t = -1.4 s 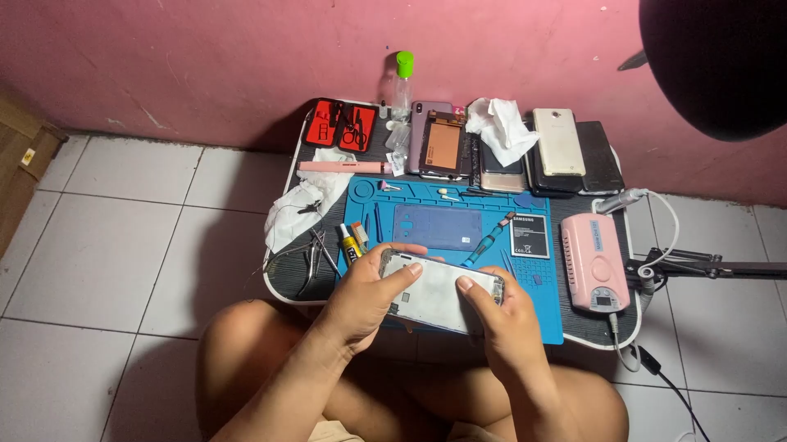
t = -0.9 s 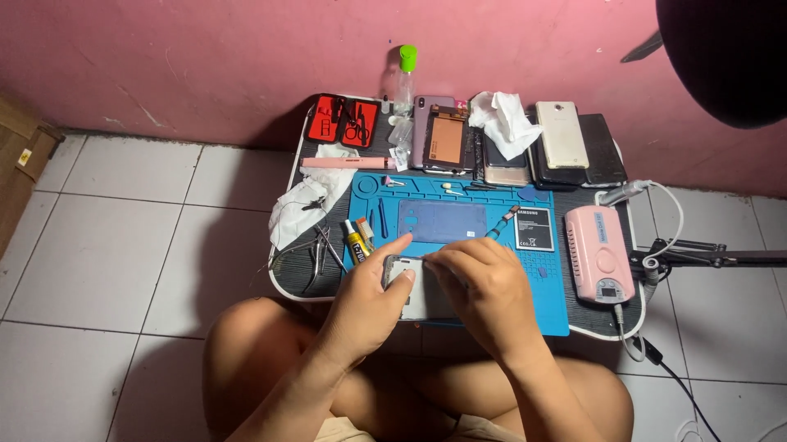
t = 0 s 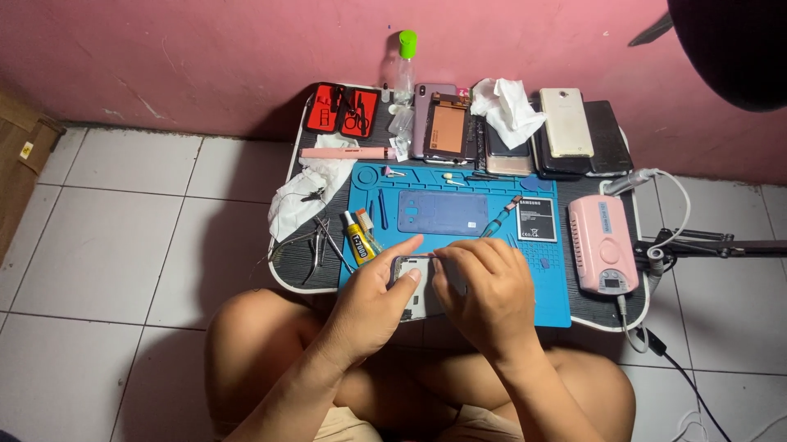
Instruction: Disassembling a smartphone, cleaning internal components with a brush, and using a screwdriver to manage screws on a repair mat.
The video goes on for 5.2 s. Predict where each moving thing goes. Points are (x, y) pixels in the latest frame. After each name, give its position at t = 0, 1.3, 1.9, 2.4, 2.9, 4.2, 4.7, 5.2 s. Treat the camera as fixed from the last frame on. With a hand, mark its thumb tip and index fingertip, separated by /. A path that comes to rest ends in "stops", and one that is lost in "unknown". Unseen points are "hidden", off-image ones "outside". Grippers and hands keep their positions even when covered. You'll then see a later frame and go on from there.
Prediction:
blue smartphone body: (421, 287) (437, 265) (465, 245) (454, 276) (493, 397) (477, 196) (496, 194) (477, 241)
left hand: (412, 270)/(420, 228) (416, 257)/(417, 224) (430, 240)/(470, 239) (434, 278)/(457, 284) outside/(460, 413) (461, 209)/(466, 197) (467, 202)/(469, 196) (465, 205)/(468, 217)
right hand: (438, 259)/(439, 253) (487, 263)/(473, 250) (485, 293)/(479, 285) (502, 343)/(475, 313) (480, 439)/(489, 391) (497, 209)/(487, 226) (505, 214)/(484, 209) (498, 217)/(504, 200)

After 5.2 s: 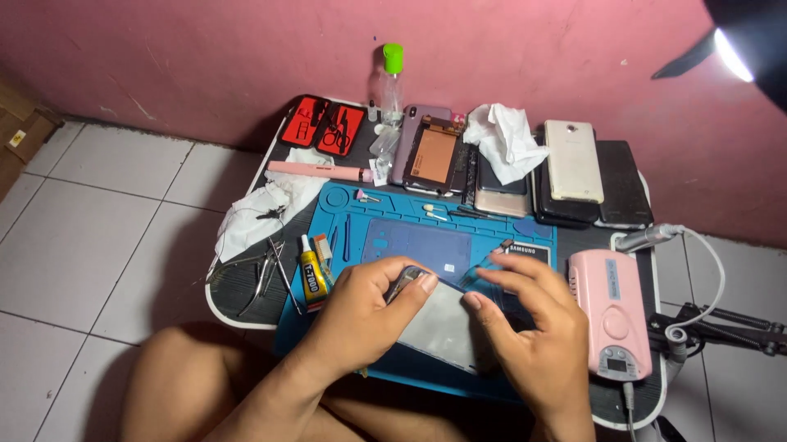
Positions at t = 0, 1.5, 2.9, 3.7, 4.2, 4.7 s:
blue smartphone body: (443, 324) (437, 321) (449, 312) (463, 315) (457, 322) (462, 302)
left hand: (431, 278)/(436, 291) (429, 266)/(441, 266) (449, 274)/(450, 283) (445, 266)/(442, 255) (463, 269)/(470, 250) (424, 263)/(417, 242)
right hand: (472, 297)/(481, 275) (450, 292)/(442, 282) (486, 276)/(478, 263) (491, 276)/(480, 255) (474, 283)/(467, 258) (489, 295)/(489, 284)

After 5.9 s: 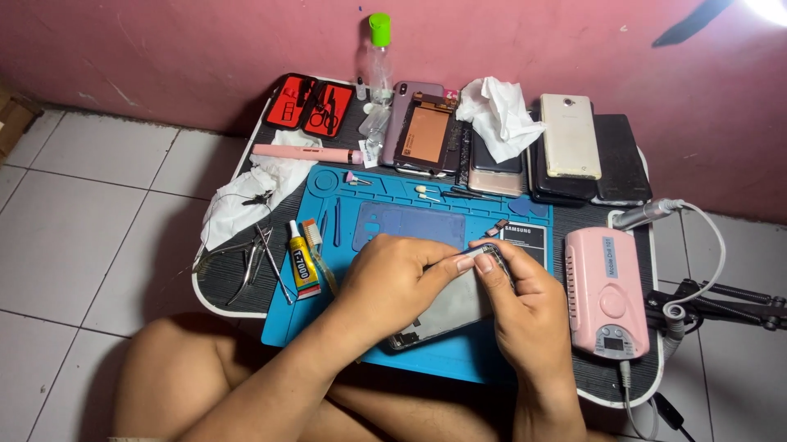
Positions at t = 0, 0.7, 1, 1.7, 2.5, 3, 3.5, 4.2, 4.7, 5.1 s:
blue smartphone body: (453, 302) (453, 312) (454, 310) (458, 303) (395, 320) (399, 306) (411, 312) stops
Samsung battery: (525, 242) (525, 242) (525, 242) (525, 242) (525, 242) (525, 242) (525, 242) (521, 249) (476, 282) (320, 333)
left hand: (470, 256)/(448, 284) (457, 247)/(472, 241) (458, 244)/(469, 239) (439, 288)/(447, 281) (364, 323)/(396, 312) (313, 309)/(304, 298) (232, 395)/(269, 427) (188, 411)/(272, 399) (333, 361)/(403, 325) (331, 337)/(355, 294)
right hand: (482, 258)/(471, 245) (491, 258)/(475, 245) (484, 255)/(473, 238) (509, 252)/(489, 244) (412, 357)/(428, 305) (418, 355)/(442, 295) (486, 327)/(489, 308) (534, 266)/(540, 252) (498, 329)/(492, 288) (420, 399)/(405, 378)

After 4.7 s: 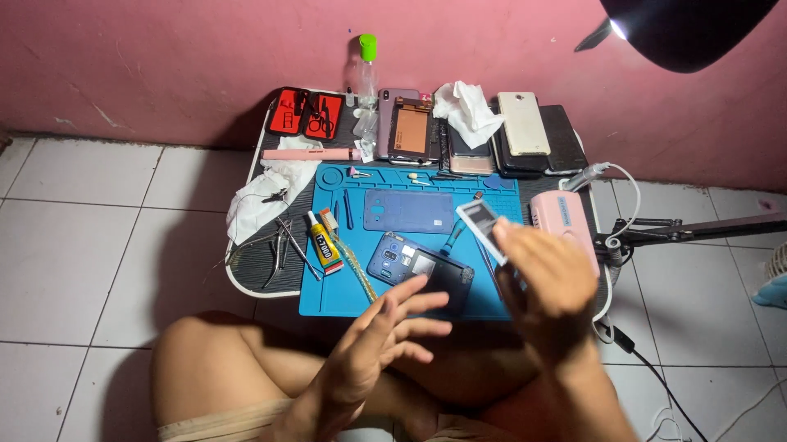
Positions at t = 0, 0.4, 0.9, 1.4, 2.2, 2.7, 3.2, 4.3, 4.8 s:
Samsung battery: (484, 228) (365, 291) (307, 297) (388, 220) (413, 209) (391, 210) (407, 223) (405, 203) (295, 219)
yellowish toothbrush: (352, 262) (352, 262) (352, 262) (432, 230) (446, 230) (454, 228) (448, 228) (452, 218) (400, 236)
left hand: (390, 298)/(426, 278) (375, 291)/(386, 259) (330, 286)/(334, 260) (396, 220)/(415, 191) (406, 222)/(432, 181) (346, 172)/(418, 175) (382, 196)/(426, 194) (393, 211)/(410, 185) (284, 229)/(274, 205)
right hand: (504, 260)/(495, 232) (448, 330)/(436, 314) (364, 276)/(391, 289) (462, 257)/(453, 244) (469, 268)/(469, 248) (475, 265)/(475, 247) (472, 261)/(470, 244) (469, 261)/(470, 243) (427, 291)/(420, 268)

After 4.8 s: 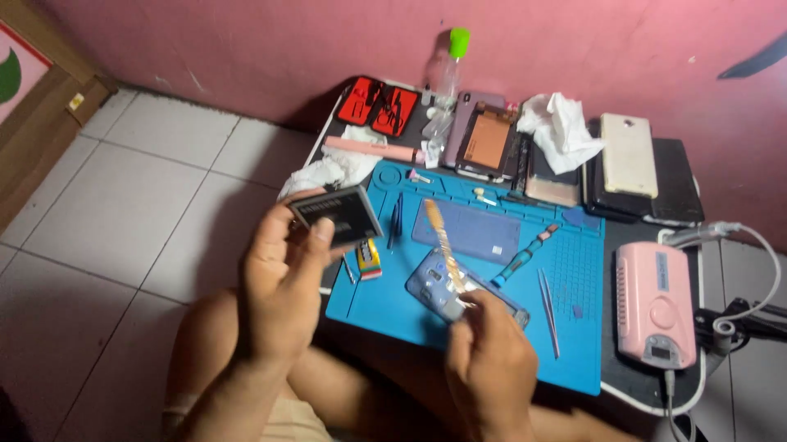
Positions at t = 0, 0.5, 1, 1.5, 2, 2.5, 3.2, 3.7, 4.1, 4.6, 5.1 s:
blue smartphone body: (457, 295) (457, 295) (457, 295) (463, 302) (465, 298) (483, 242) (475, 269) (462, 270) (483, 254) (503, 259) (512, 266)
Samsung battery: (338, 219) (311, 238) (467, 295) (492, 339) (492, 329) (503, 298) (550, 291) (560, 293) (612, 305) (533, 296) (515, 302)
yellowish toothbrush: (449, 258) (368, 241) (402, 241) stops
left hand: (324, 227)/(319, 198) (297, 249)/(287, 227) (465, 312)/(454, 291) (448, 303)/(431, 244) (453, 288)/(432, 235) (479, 248)/(475, 249) (434, 217)/(511, 214) (436, 223)/(507, 215) (443, 213)/(490, 205) (438, 233)/(503, 209) (447, 247)/(506, 221)
right hand: (467, 326)/(465, 298) (379, 289)/(378, 270) (452, 321)/(491, 259) (482, 368)/(512, 309) (483, 360)/(507, 306) (493, 303)/(532, 283) (540, 326)/(554, 268) (551, 329)/(565, 273) (637, 322)/(621, 284) (547, 306)/(546, 282) (529, 304)/(534, 279)

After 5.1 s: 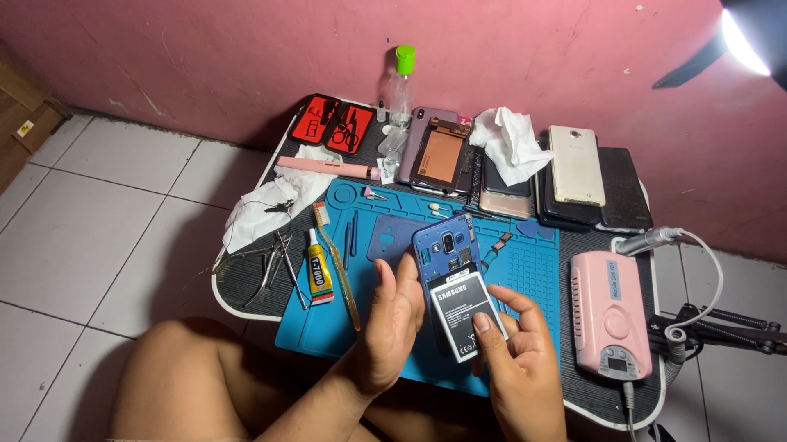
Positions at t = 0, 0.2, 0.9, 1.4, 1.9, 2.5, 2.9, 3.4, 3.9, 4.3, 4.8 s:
blue smartphone body: (453, 280) (456, 285) (435, 285) (434, 294) (433, 297) (372, 289) (332, 286) (310, 263) (307, 266) (319, 268) (374, 277)
Samsung battery: (469, 316) (467, 316) (443, 312) (433, 316) (429, 314) (372, 304) (333, 302) (314, 279) (311, 282) (323, 285) (376, 292)
thin metal tweezers: (502, 309) (502, 309) (502, 309) (502, 309) (502, 309) (502, 309) (487, 309) (416, 316) (419, 278) (424, 239) (434, 210)
left hand: (381, 263)/(450, 233) (388, 269)/(459, 244) (430, 277)/(437, 241) (382, 257)/(452, 257) (371, 257)/(448, 255) (316, 254)/(396, 244) (274, 254)/(358, 240) (249, 235)/(333, 210) (244, 236)/(329, 213) (255, 238)/(326, 207) (321, 247)/(395, 233)
right hand: (482, 317)/(488, 290) (478, 317)/(483, 292) (440, 358)/(451, 301) (418, 359)/(440, 303) (420, 338)/(441, 298) (498, 309)/(507, 287) (493, 339)/(518, 329) (433, 346)/(444, 334) (428, 289)/(434, 283) (465, 251)/(461, 230) (463, 224)/(471, 227)

